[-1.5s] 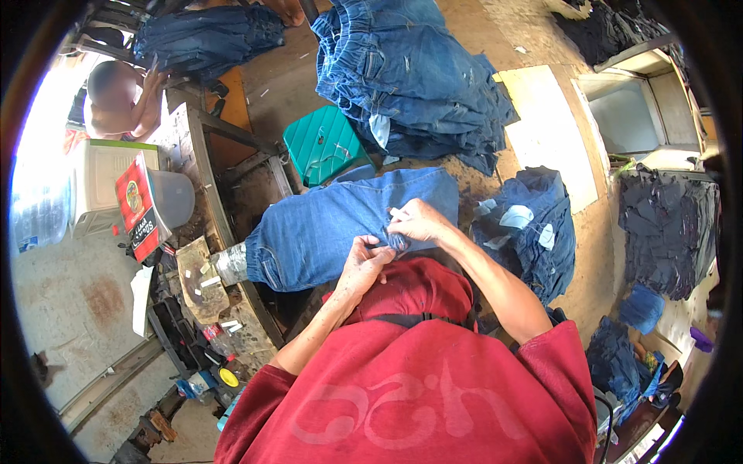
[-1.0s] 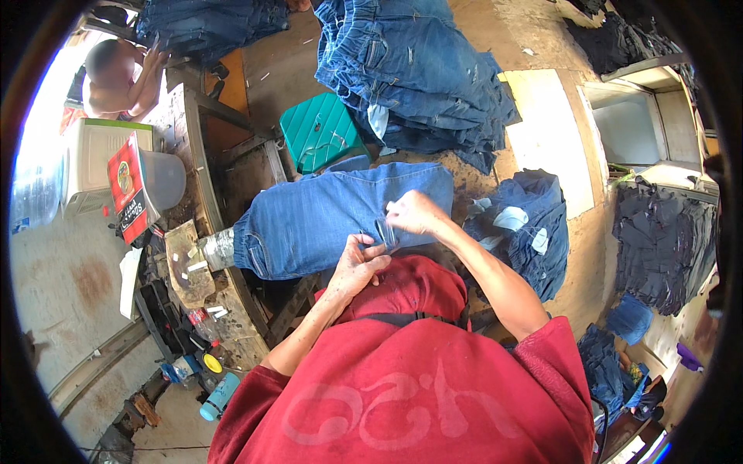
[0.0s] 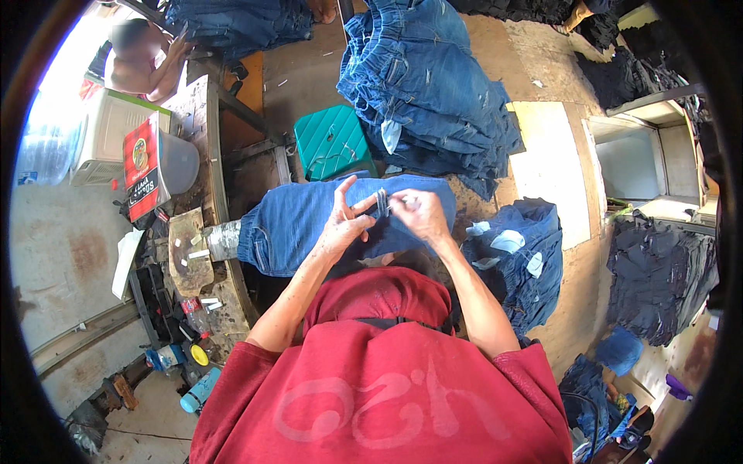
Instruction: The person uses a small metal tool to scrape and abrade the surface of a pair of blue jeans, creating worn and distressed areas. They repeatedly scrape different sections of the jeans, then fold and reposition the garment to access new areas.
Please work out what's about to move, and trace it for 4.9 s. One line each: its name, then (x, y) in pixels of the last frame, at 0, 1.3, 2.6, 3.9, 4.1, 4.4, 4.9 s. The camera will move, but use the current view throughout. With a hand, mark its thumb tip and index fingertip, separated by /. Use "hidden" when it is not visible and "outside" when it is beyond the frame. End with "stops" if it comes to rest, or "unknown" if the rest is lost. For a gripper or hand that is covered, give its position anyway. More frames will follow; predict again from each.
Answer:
blue denim jeans: (344, 220) (351, 225) (322, 226) (320, 232) stops
small white-handled metal blade: (409, 202) (424, 198) (368, 244) (328, 280) (332, 277) (355, 272) (323, 270)
left hand: (372, 219)/(354, 174) (264, 208)/(247, 197) (289, 271)/(298, 250) (303, 282)/(308, 270) stops
right hand: (391, 206)/(391, 204) (402, 195)/(413, 199) (350, 240)/(360, 248) (310, 280)/(310, 283) (315, 282)/(314, 283) (334, 272)/(335, 274) (311, 274)/(311, 278)

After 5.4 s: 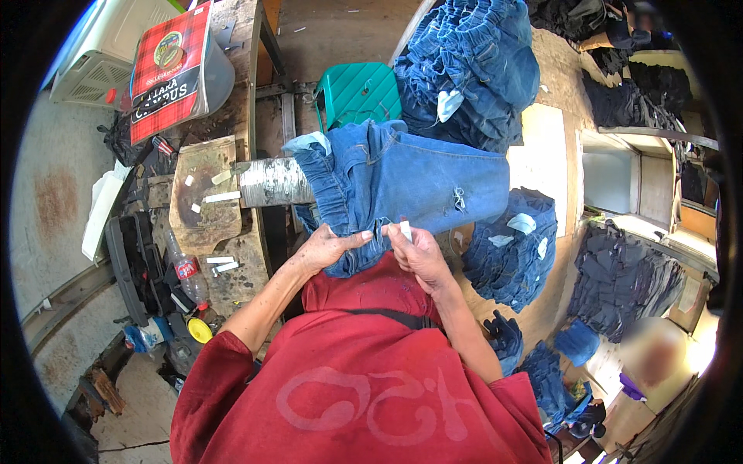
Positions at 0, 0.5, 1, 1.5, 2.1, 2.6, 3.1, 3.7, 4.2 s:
small white-handled metal blade: (405, 231) (413, 235) (400, 239) (401, 239) (400, 241) (400, 243) (405, 243) (407, 235) (401, 250)
right hand: (387, 232)/(383, 239) (391, 237)/(388, 242) (382, 244)/(379, 248) (380, 237)/(381, 240) (380, 242)/(376, 243) (380, 244)/(372, 242) (388, 248)/(382, 253) (392, 241)/(391, 250) (380, 252)/(373, 254)

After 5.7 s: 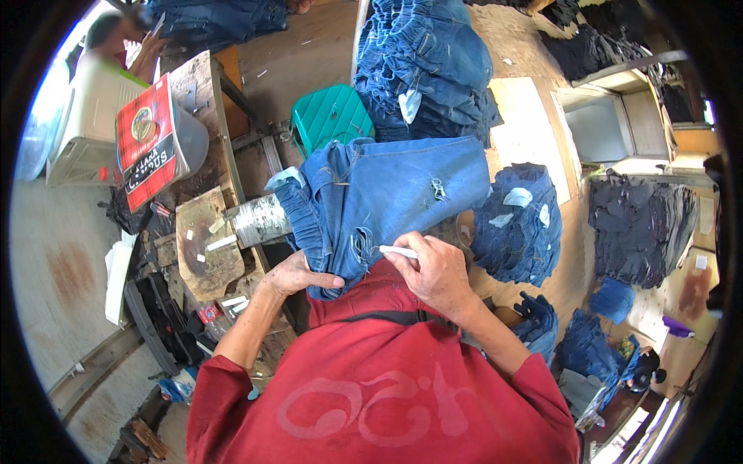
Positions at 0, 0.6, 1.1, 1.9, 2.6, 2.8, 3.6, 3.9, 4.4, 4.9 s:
blue denim jeans: (377, 197) (382, 193) (381, 192) (380, 187) (382, 188) (389, 187) (388, 189) (387, 191) (391, 187) (399, 181)
small white-handled metal blade: (397, 251) (399, 236) (399, 212) (377, 203) (413, 200) (402, 237) (411, 227) (406, 235) (436, 208) (479, 191)
left hand: (340, 289)/(350, 248) (331, 284)/(343, 243) (327, 282)/(343, 240) (323, 280)/(338, 233) (355, 263)/(358, 232) (367, 257)/(368, 231) (368, 239)/(368, 230) (376, 241)/(370, 227) (364, 210)/(376, 208) (396, 214)/(404, 209)
right hand: (387, 257)/(398, 251) (384, 246)/(398, 247) (379, 226)/(399, 225) (384, 217)/(386, 206) (398, 211)/(399, 203) (389, 252)/(389, 255) (394, 240)/(388, 243) (388, 249)/(386, 250) (432, 210)/(426, 215) (471, 193)/(475, 192)

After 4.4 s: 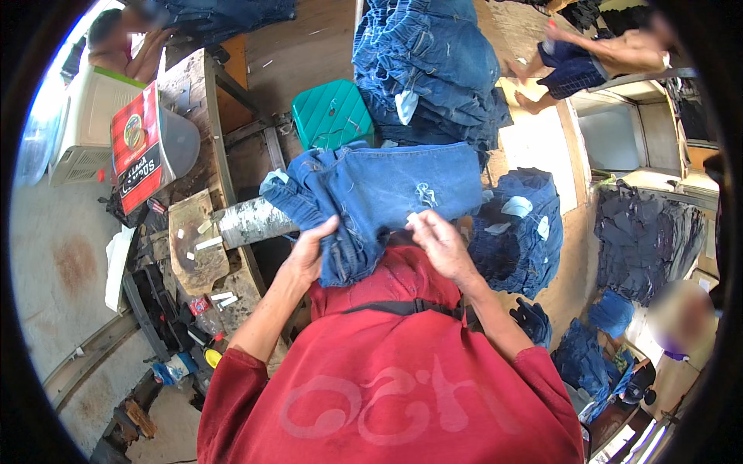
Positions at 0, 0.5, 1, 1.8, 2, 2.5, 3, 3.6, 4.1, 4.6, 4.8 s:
blue denim jeans: (371, 197) (383, 189) (381, 187) (376, 187) (380, 191) (352, 198) (346, 199) stops
small white-handled metal blade: (417, 222) (463, 208) (415, 201) (416, 201) (447, 153) (396, 184) (332, 230) (329, 219) (344, 209) (349, 210) (352, 210)
left hand: (342, 220)/(356, 217) (377, 224)/(387, 218) (369, 237)/(376, 216) (367, 237)/(373, 213) (353, 231)/(348, 214) (312, 238)/(294, 205) (333, 248)/(305, 185) (334, 247)/(306, 184) (326, 239)/(316, 230) (329, 226)/(330, 227) (323, 227)/(327, 230)
right hand: (411, 224)/(406, 228) (454, 209)/(459, 208) (418, 197)/(428, 194) (420, 201)/(425, 191) (436, 159)/(440, 155) (392, 192)/(395, 185) (337, 227)/(333, 220) (336, 229)/(334, 221) (330, 217)/(340, 218) stops

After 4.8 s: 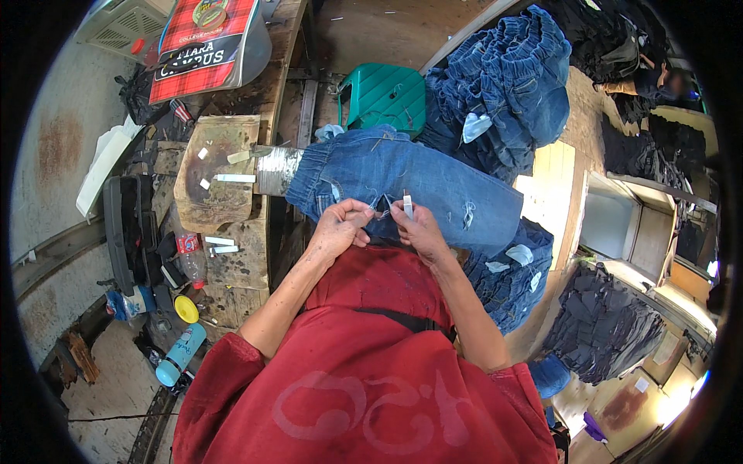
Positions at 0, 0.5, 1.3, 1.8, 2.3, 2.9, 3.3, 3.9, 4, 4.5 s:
small white-handled metal blade: (407, 205) (403, 200) (406, 196) (413, 195) (414, 196) (404, 193) (409, 195) (409, 194) (423, 193) (402, 195)
left hand: (371, 210)/(371, 214) (375, 212)/(373, 216) (376, 213)/(375, 214) (382, 211)/(382, 216) (373, 206)/(374, 215) (377, 213)/(375, 217) (375, 211)/(372, 213) (373, 209)/(373, 205) (372, 198)/(371, 179) (379, 188)/(369, 141)
right hand: (389, 205)/(387, 211) (384, 204)/(382, 211) (386, 202)/(384, 207) (395, 201)/(392, 205) (392, 202)/(391, 206) (385, 200)/(386, 206) (386, 202)/(387, 207) (391, 199)/(389, 201) (398, 196)/(396, 194) (382, 197)/(383, 195)

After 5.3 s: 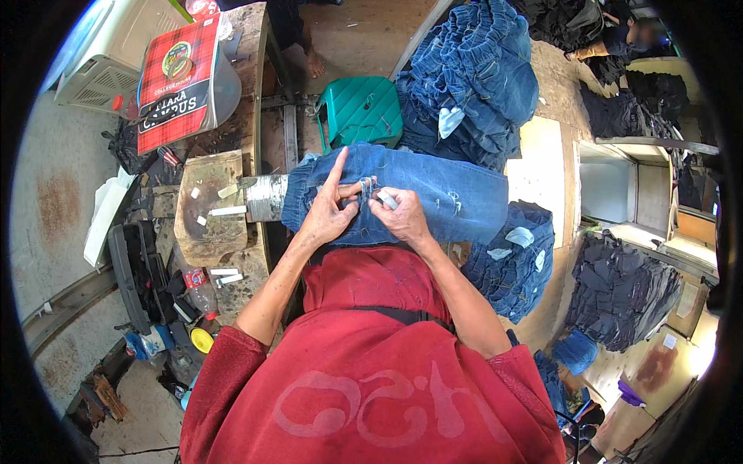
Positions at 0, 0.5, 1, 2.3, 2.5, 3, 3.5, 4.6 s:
small white-handled metal blade: (387, 200) (394, 198) (396, 193) (416, 173) (417, 185) (364, 205) (402, 192) (390, 231)
left hand: (354, 202)/(338, 148) (356, 233)/(332, 168) (363, 243)/(337, 178) (372, 200)/(365, 183) (367, 186)/(361, 180) (354, 177)/(349, 174) (370, 184)/(364, 178) (357, 250)/(358, 244)
right hand: (375, 197)/(376, 198) (374, 213)/(381, 215) (382, 203)/(387, 204) (403, 172)/(411, 169) (407, 183)/(409, 180) (361, 203)/(361, 203) (396, 191)/(395, 189) (381, 229)/(386, 227)

